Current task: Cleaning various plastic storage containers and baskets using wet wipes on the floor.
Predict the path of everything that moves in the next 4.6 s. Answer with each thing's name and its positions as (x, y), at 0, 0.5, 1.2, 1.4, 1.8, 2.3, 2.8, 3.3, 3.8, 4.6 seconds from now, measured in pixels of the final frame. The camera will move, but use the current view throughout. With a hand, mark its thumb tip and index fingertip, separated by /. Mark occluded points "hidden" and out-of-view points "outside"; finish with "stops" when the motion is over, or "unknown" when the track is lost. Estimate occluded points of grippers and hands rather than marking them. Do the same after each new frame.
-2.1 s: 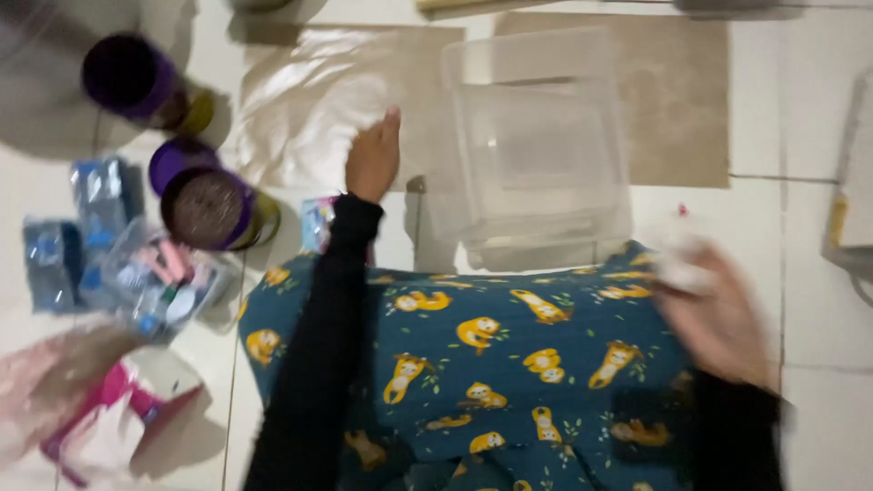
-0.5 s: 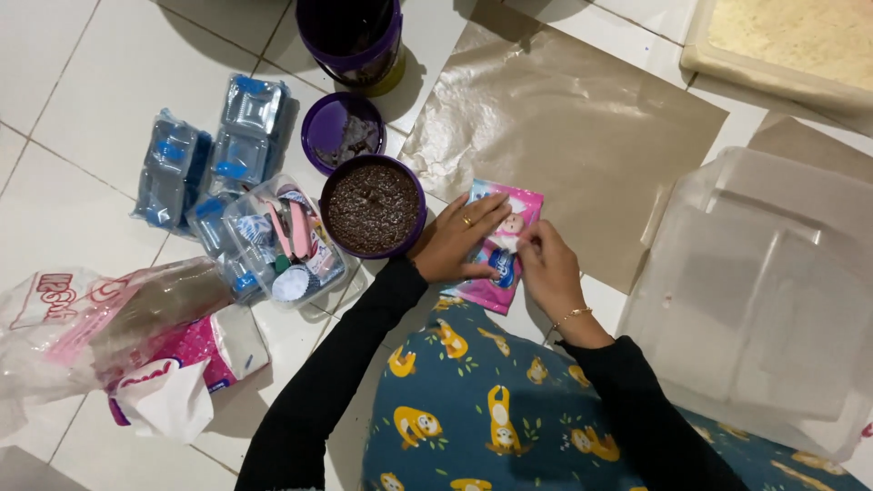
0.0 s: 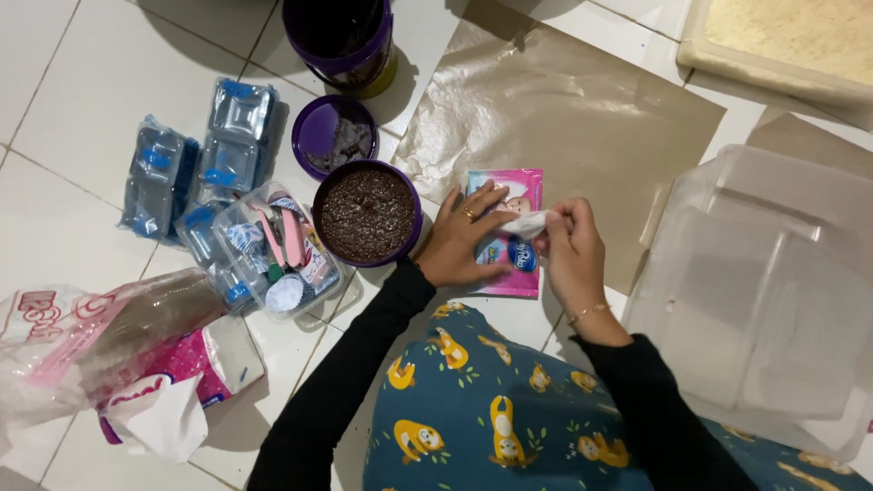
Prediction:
pink wet wipe pack: (505, 232) (500, 230) (505, 236) (508, 244) (520, 255) (525, 254) (515, 234) stops
white wet wipe: (527, 225) (516, 216) (526, 197) (516, 207) (531, 228) outside (773, 308) outside outside outside
clear rectangular plastic container: (784, 286) (784, 286) (784, 286) (784, 286) (784, 286) (784, 286) (777, 296) (777, 254) (795, 271) outside
left hand: (517, 275)/(517, 218) (494, 226)/(505, 211) (523, 220)/(524, 219) (494, 183)/(517, 180) (499, 199)/(514, 181) (498, 197)/(476, 222) (698, 216)/(664, 249) (648, 172)/(659, 192) (664, 173)/(676, 206) (675, 136)/(653, 135)
right hand: (556, 214)/(551, 217) (544, 218)/(533, 201) (524, 211)/(568, 156) (539, 202)/(554, 187) (614, 176)/(546, 174) outside (711, 355)/(753, 278) (828, 326)/outside outside outside

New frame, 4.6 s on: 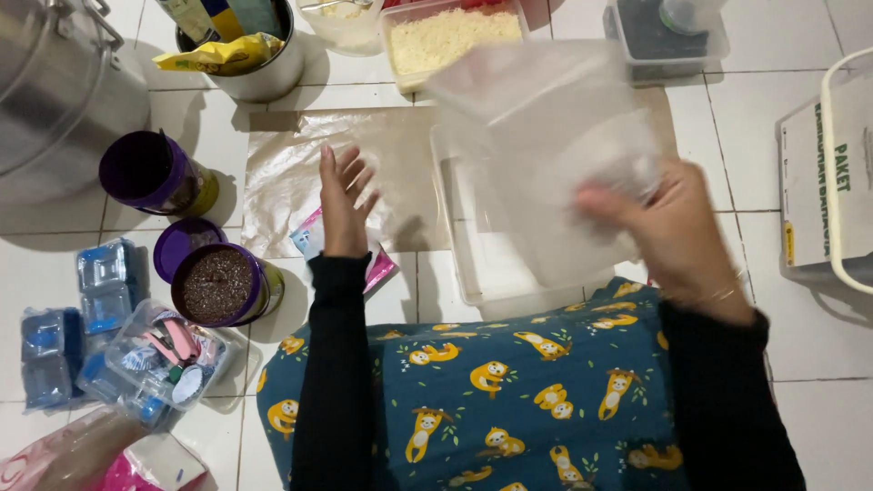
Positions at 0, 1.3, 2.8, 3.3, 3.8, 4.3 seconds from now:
white wet wipe: (621, 166) (538, 41) (596, 85) (476, 222) hidden hidden
clear rectangular plastic container: (552, 150) (563, 156) (537, 141) (546, 149) (594, 130) outside
large clear plastic container: (525, 225) (525, 225) (525, 225) (525, 225) (525, 225) (486, 219)
left hand: (320, 145)/(355, 148) (432, 232)/(438, 152) (431, 239)/(430, 148) (423, 238)/(417, 147) (532, 212)/(478, 143) (456, 244)/(434, 242)
right hand: (565, 197)/(577, 190) (553, 54)/(550, 45) (553, 133)/(569, 94) (495, 237)/(479, 230) (620, 211)/(619, 226) outside

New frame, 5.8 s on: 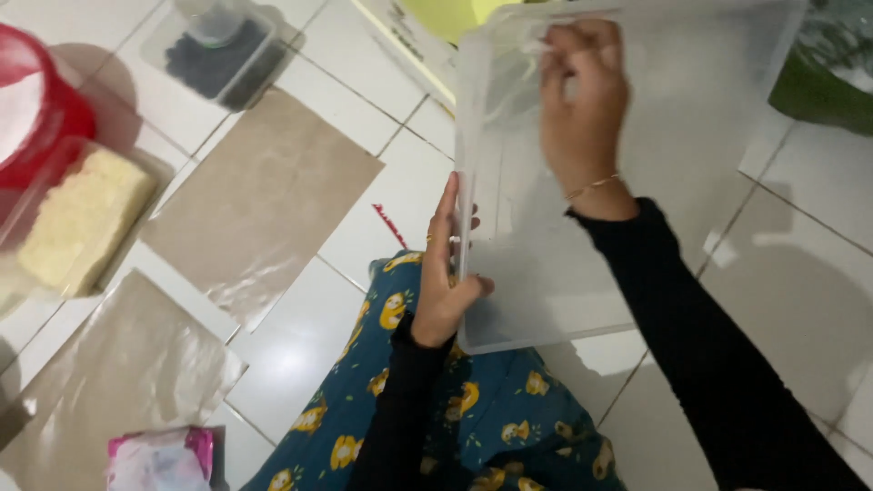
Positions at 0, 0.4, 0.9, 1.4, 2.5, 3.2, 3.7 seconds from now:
white wet wipe: (543, 52) (310, 275) (230, 424) (233, 419) hidden (303, 362) hidden
large clear plastic container: (614, 177) (443, 191) (142, 362) (151, 389) (144, 405) (178, 423) (179, 426)
left hand: (491, 268)/(453, 183) (347, 348)/(267, 254) outside outside outside outside outside
right hand: (552, 49)/(540, 41) (321, 269)/(310, 263) (235, 418)/(247, 414) (257, 408)/(267, 421) (7, 457)/outside (318, 378)/(316, 378) outside/(281, 489)

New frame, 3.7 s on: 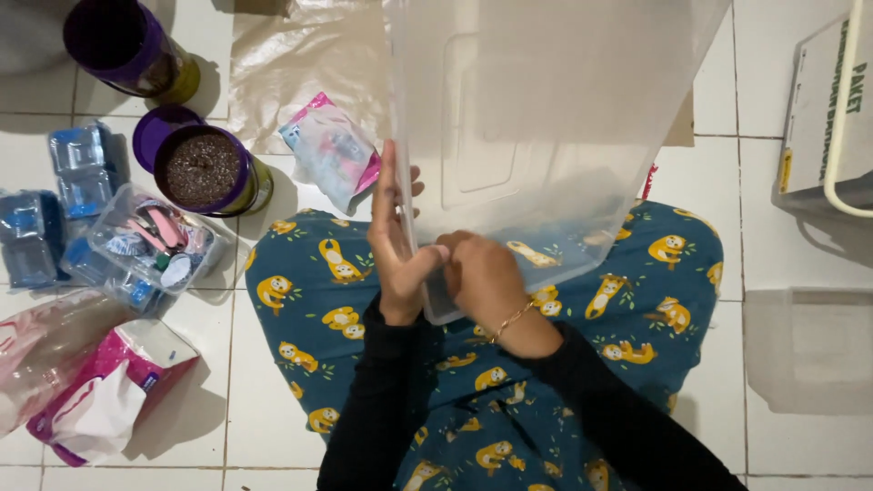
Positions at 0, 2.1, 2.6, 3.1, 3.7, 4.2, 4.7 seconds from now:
white wet wipe: hidden hidden hidden (786, 299) (618, 216) (249, 389) outside
left hand: (448, 253)/(384, 138) (276, 234)/(276, 216) (296, 228)/(294, 211) (317, 209)/(307, 191) (523, 195)/(527, 173) outside outside

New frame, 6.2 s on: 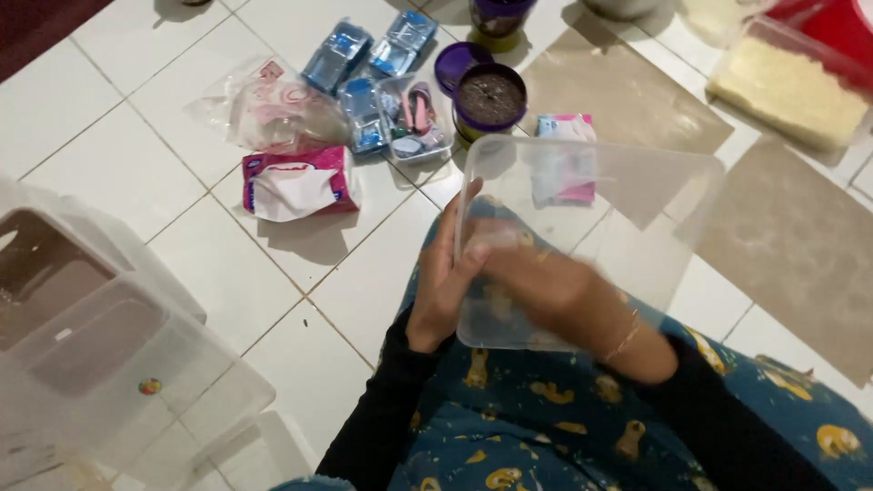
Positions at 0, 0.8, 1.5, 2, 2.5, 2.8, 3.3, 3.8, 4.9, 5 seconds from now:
white wet wipe: hidden hidden outside outside outside (683, 352) (436, 322) (369, 312) (389, 171) (417, 175)
small clear plastic container: (580, 243) (840, 281) outside outside hidden hidden hidden hidden hidden hidden
brown perforated plastic basket: (61, 300) (61, 300) (61, 300) (61, 300) (61, 300) (61, 300) (61, 300) (74, 292) (451, 247) (470, 260)
left hand: (482, 243)/(471, 173) (682, 261)/(661, 191) outside/(867, 304) (774, 408)/(796, 378) (651, 339)/(659, 337) (471, 274)/(485, 270) (50, 434)/(5, 463) (4, 317)/outside (323, 206)/(328, 148) (359, 214)/(363, 152)
right hand: (495, 261)/(488, 249) (806, 225)/(794, 229) (867, 477)/(843, 469) outside outside (716, 304)/(680, 326) (429, 305)/(422, 307) (349, 303)/(351, 310) (411, 173)/(398, 169) (431, 181)/(421, 178)

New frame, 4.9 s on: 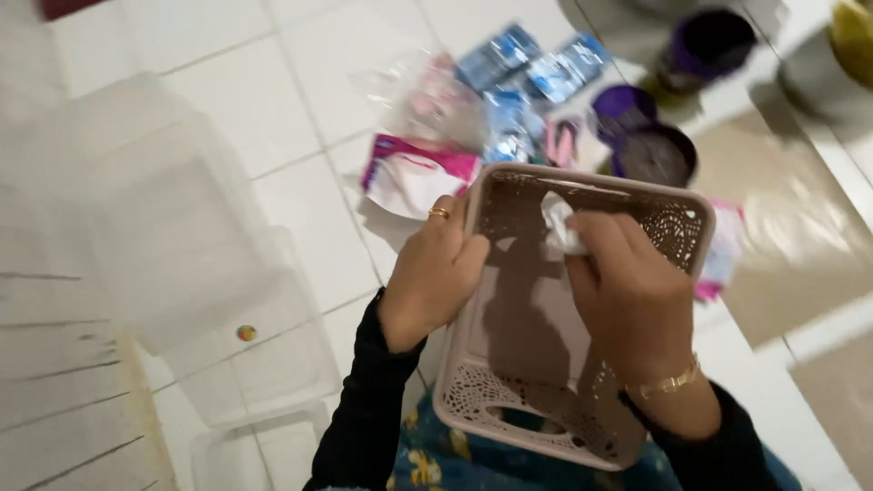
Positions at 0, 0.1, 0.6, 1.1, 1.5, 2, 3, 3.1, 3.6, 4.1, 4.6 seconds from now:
white wet wipe: (559, 225) (579, 235) (528, 369) (614, 401) (559, 419) (594, 438) outside outside outside outside outside
brown perforated plastic basket: (573, 311) (588, 331) (652, 382) (698, 405) (716, 421) (715, 445) outside outside outside outside outside
left hand: (471, 232)/(490, 169) (504, 253)/(525, 186) (648, 317)/(658, 225) (722, 363)/(747, 274) (734, 372)/(762, 292) (754, 385)/(778, 299) outside outside outside outside outside
right hand: (583, 236)/(572, 228) (592, 245)/(584, 240) (522, 396)/(516, 397) (578, 433)/(586, 438) (570, 431)/(576, 436) (618, 413)/(618, 417) (805, 384)/(829, 361) (859, 370)/(870, 356) outside outside outside

